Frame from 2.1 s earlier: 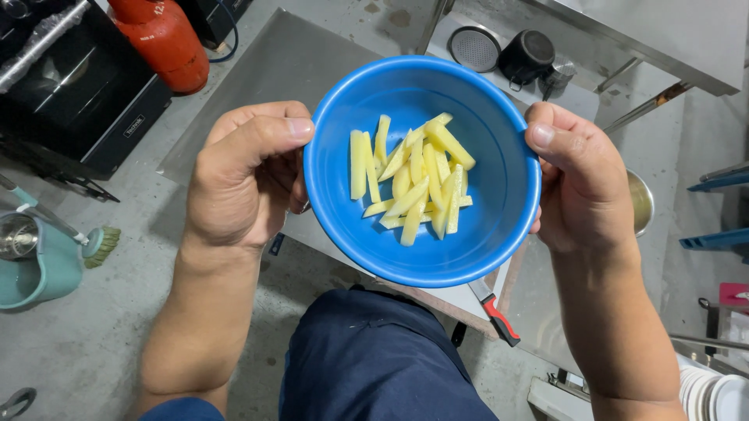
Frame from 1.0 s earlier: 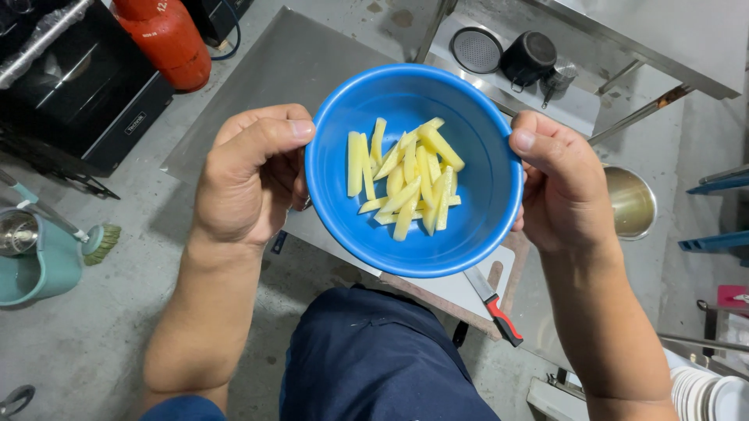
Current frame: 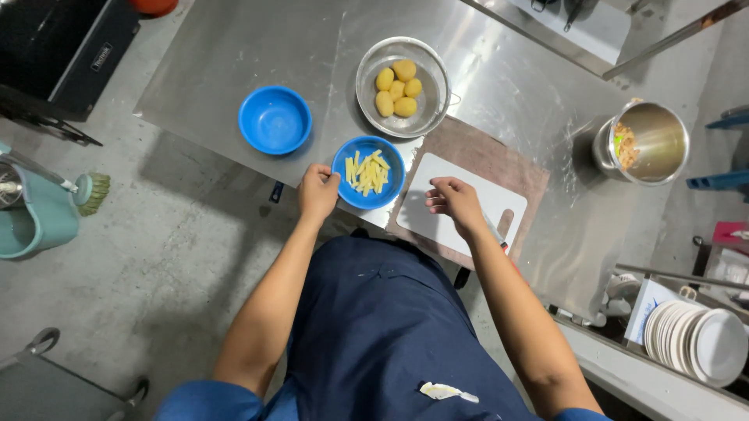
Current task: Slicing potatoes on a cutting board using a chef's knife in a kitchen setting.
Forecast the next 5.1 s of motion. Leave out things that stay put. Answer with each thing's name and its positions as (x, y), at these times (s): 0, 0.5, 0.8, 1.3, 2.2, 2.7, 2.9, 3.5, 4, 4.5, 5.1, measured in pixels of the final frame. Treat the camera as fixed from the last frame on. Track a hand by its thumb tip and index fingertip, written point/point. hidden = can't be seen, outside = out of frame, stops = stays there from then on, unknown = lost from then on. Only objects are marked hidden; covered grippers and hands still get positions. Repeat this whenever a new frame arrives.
blue bowl of potato strips: (367, 173) (361, 169) (361, 169) (365, 159) (324, 46) (325, 44) (325, 44) hidden hidden hidden hidden
red-handled chef's knife: (499, 239) (485, 226) (487, 228) (487, 227) (489, 227) (487, 229) (488, 227) (487, 234) stops
left hand: (336, 174)/(329, 174) (334, 167)/(327, 169) (315, 172)/(311, 180) (342, 169)/(331, 177) (324, 66)/(320, 64) (334, 98)/(329, 104) (384, 184)/(380, 184) (552, 263)/(546, 261) outside (685, 397)/(668, 385) (733, 271)/(716, 267)
right hand: (437, 182)/(430, 185) (478, 248)/(497, 234) (486, 255)/(498, 237) (489, 254)/(497, 239) (491, 251)/(499, 237) (490, 252)/(497, 237) (490, 251)/(499, 237) (585, 346)/(581, 343) outside (628, 404)/(625, 420) (697, 302)/(689, 307)

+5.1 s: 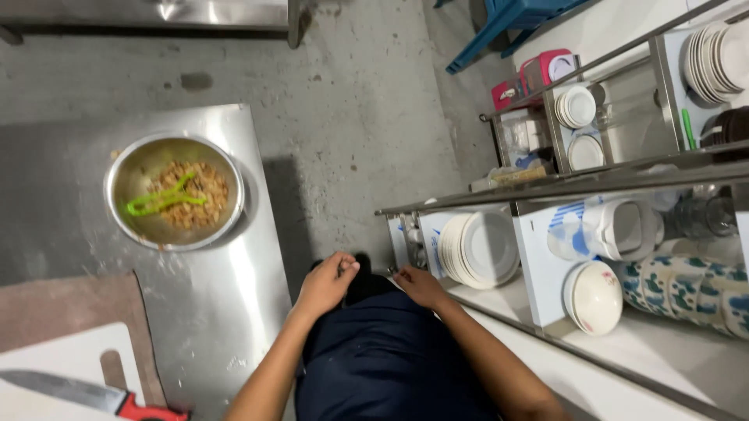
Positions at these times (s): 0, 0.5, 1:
left hand: (357, 269)/(351, 265) (365, 166)/(360, 166) (416, 8)/(409, 15)
right hand: (396, 275)/(400, 276) (370, 163)/(374, 164) (456, 51)/(456, 57)

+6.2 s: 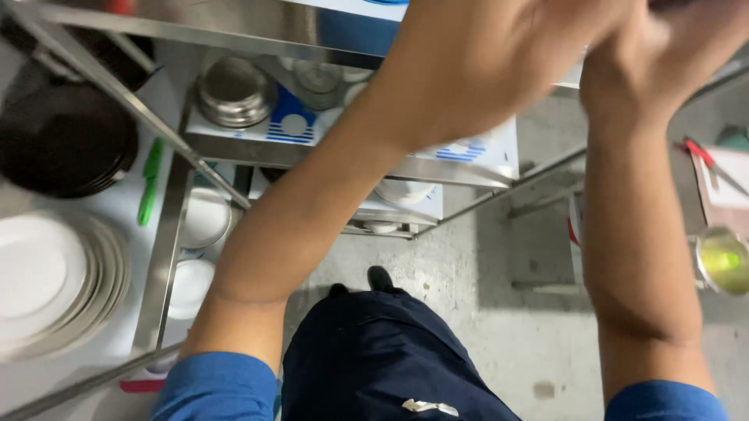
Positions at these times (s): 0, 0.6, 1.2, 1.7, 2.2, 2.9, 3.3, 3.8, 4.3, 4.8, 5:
empty deep-blue plastic bowl: hidden (608, 269) (693, 302) (676, 262) (678, 141) (694, 74) outside outside outside (748, 161) (738, 162)
empty blue plastic bowl: hidden (644, 267) (727, 298) (706, 253) (708, 124) (722, 56) outside outside outside outside outside
left hand: (576, 25)/outside (666, 324)/(643, 294) outside (716, 233)/(716, 239) (694, 117)/(690, 122) (720, 38)/(703, 56) outside outside outside outside outside
right hand: (599, 93)/(696, 66) (562, 314)/(567, 297) outside/(696, 304) (723, 302)/(659, 277) (702, 150)/(695, 162) (707, 89)/(707, 99) outside outside outside outside (741, 145)/(741, 143)

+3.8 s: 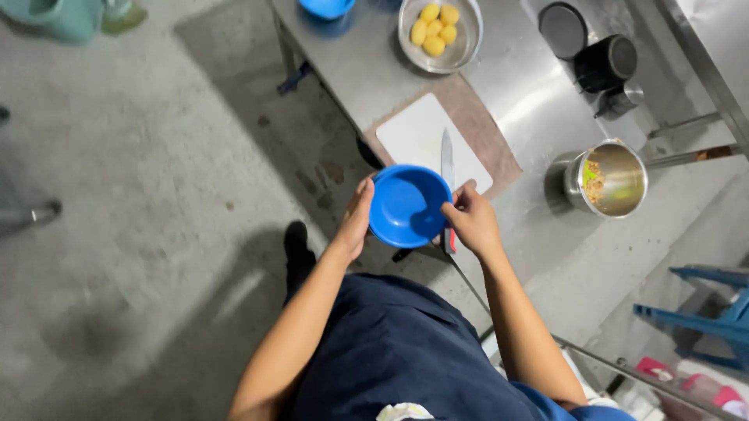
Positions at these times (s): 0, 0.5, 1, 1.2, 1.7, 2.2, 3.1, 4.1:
empty deep-blue plastic bowl: (410, 206) (484, 194) (513, 208) (510, 212) (484, 185) (407, 87) (380, 77) (380, 77)
empty blue plastic bowl: (408, 208) (423, 128) (496, 103) (508, 102) (523, 103) stops
left hand: (367, 182)/(378, 172) (401, 104)/(395, 113) (488, 81)/(477, 90) (499, 87)/(488, 88) (496, 96)/(484, 107) (391, 56)/(394, 54) (363, 44)/(358, 33) (412, 40)/(424, 11)
right hand: (445, 205)/(454, 206) (503, 221)/(505, 224) (521, 238)/(524, 239) (520, 239)/(523, 243) (487, 210)/(490, 213) (424, 115)/(425, 120) (415, 117)/(413, 119) (442, 214)/(463, 214)

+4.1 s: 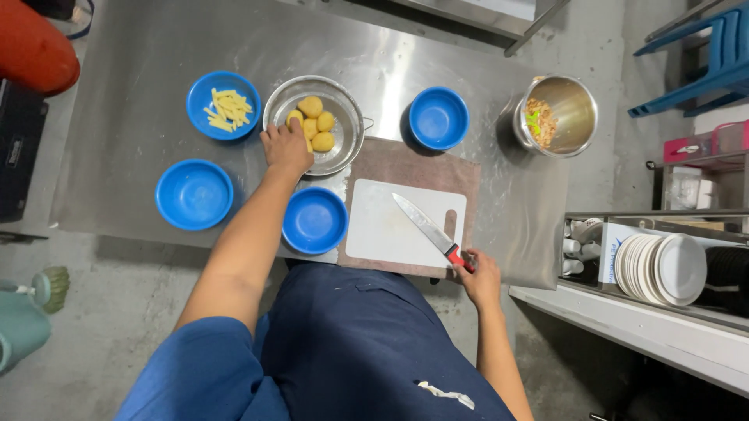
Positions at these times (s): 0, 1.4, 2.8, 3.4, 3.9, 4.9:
peeled potato: (303, 144) (355, 167) (392, 229) (388, 230) (398, 231) (405, 228)
left hand: (306, 154)/(292, 124) (362, 181)/(358, 150) (399, 248)/(386, 215) (382, 249)/(373, 222) (396, 245)/(398, 231) (401, 235)/(406, 219)
right hand: (454, 266)/(469, 250) (448, 264)/(462, 239) (443, 246)/(447, 241) (439, 252)/(444, 236) (447, 258)/(448, 247) (443, 260)/(444, 248)

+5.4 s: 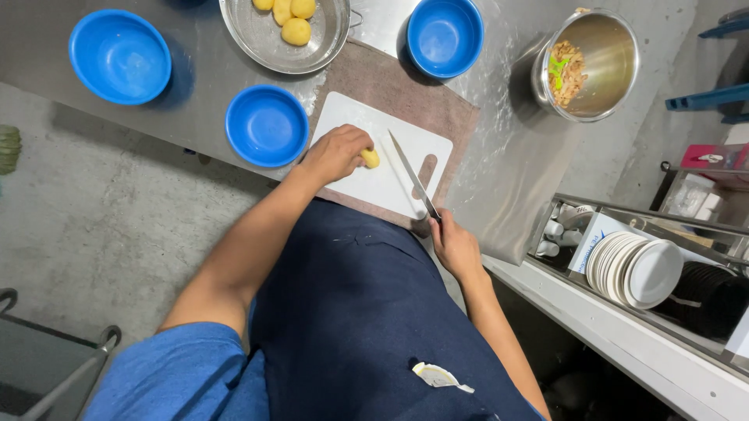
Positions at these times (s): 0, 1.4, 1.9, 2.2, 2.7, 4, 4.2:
red-handled chef's knife: (419, 187) (390, 179) stops
right hand: (431, 222)/(438, 214) (397, 213)/(407, 208) stops

